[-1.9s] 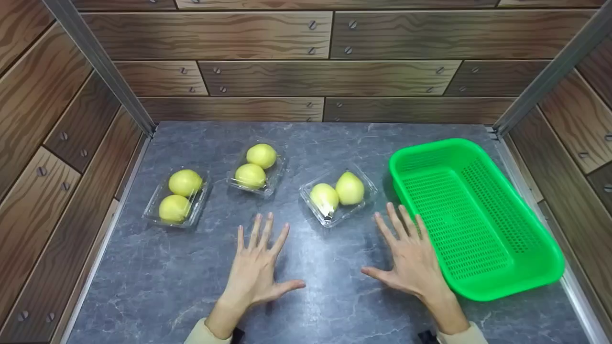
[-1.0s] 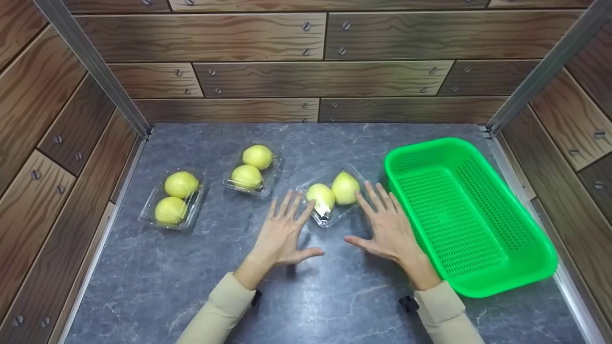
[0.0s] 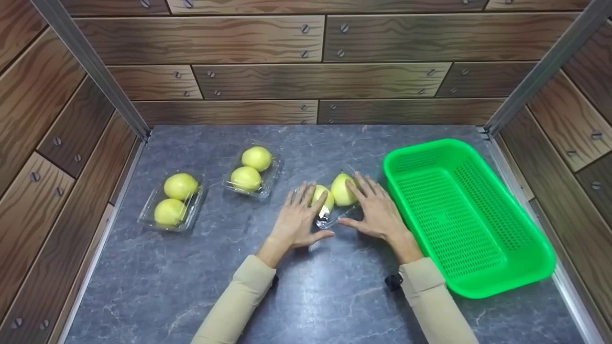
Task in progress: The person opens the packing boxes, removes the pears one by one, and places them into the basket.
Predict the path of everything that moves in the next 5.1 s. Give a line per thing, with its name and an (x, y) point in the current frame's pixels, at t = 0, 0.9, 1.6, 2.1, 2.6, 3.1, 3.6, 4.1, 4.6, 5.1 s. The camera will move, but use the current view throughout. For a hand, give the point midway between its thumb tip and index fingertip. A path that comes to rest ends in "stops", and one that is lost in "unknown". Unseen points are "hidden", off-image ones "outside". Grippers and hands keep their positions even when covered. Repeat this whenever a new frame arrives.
clear plastic clamshell box: (333, 197) (330, 202) (326, 210) (322, 218) (318, 225) (315, 229) stops
yellow pear: (342, 190) (342, 196) (339, 205) (335, 216) (332, 226) (327, 232) (326, 235) stops
yellow pear: (322, 199) (319, 203) (313, 209) (308, 216) (304, 221) (301, 223) stops
left hand: (338, 215) (333, 219) (327, 226) (320, 233) (315, 237) (311, 240) (308, 241) (317, 248) stops
right hand: (350, 204) (350, 210) (351, 220) (349, 232) (346, 245) (341, 255) (337, 261) (344, 252) stops

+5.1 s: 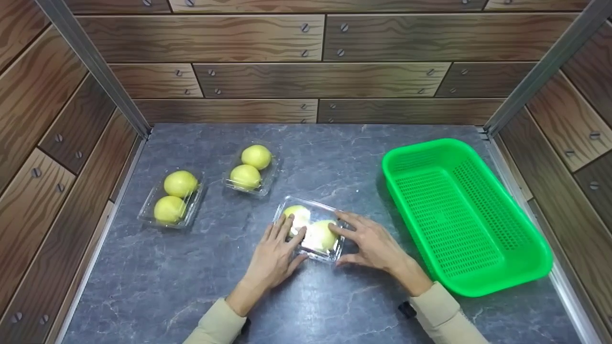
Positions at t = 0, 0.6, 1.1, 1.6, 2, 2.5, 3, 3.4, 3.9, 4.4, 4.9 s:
left hand: (316, 243) (314, 242) (311, 239) (307, 238) (295, 231) (280, 232) (289, 239) (293, 240) (291, 237) (293, 239) (297, 242)
right hand: (341, 247) (341, 250) (343, 256) (340, 262) (341, 260) stops

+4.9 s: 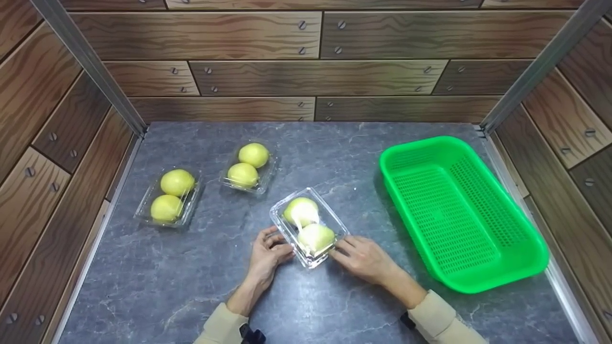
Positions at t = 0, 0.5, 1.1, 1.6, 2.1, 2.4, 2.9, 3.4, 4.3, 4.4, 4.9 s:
left hand: (295, 240) (299, 242) (301, 241) (301, 241) (300, 242) (300, 243) (300, 242) (300, 244) (300, 246) (297, 244) (282, 225)
right hand: (341, 254) (334, 257) (332, 261) (333, 259) (334, 259) (335, 258) (334, 257) (344, 240) (363, 224) (364, 223) (368, 219)

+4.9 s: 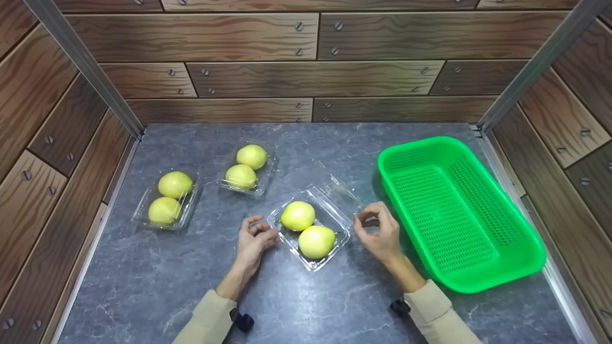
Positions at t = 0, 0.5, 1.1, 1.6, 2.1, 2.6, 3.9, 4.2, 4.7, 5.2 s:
yellow pear: (317, 242) (316, 241) (318, 240) (320, 239) (323, 238) (323, 238) (327, 233) stops
yellow pear: (298, 216) (297, 216) (296, 218) (294, 222) (294, 226) (294, 226) (296, 229) stops
left hand: (281, 227) (284, 219) (287, 225) (287, 230) (288, 237) (288, 231) (292, 232) stops
right hand: (367, 220) (366, 220) (368, 208) (365, 199) (362, 193) (360, 190) (352, 179) (351, 180) (350, 186) (351, 186)

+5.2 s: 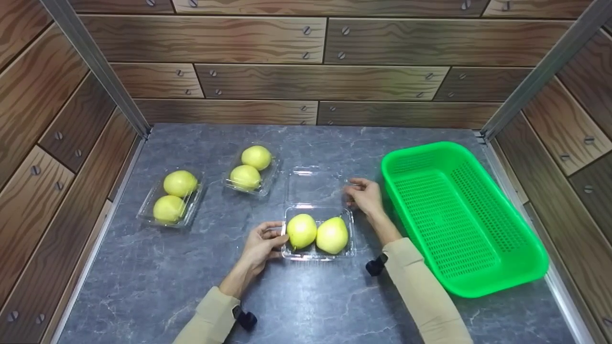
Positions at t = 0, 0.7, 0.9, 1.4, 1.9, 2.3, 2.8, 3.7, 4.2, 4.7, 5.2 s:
yellow pear: (332, 236) (332, 236) (332, 236) (332, 236) (332, 237) (332, 238) (330, 238) (330, 235) (333, 229) (347, 221) (371, 210)
right hand: (354, 189) (346, 192) (342, 202) (340, 229) (338, 243) (337, 248) (335, 250) (334, 247) (336, 243) (349, 237) (372, 225)

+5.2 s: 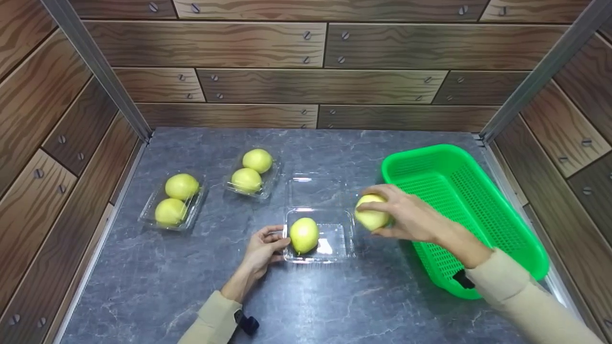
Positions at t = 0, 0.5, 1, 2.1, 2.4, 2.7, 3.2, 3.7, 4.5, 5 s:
yellow pear: (372, 212) (404, 204) (453, 201) (487, 235) (489, 241) (486, 242) (481, 243) (479, 243) (484, 244) (487, 245)
right hand: (373, 227) (402, 217) (447, 209) (480, 236) (481, 241) (479, 244) (472, 245) (475, 239) (446, 218) (404, 216)

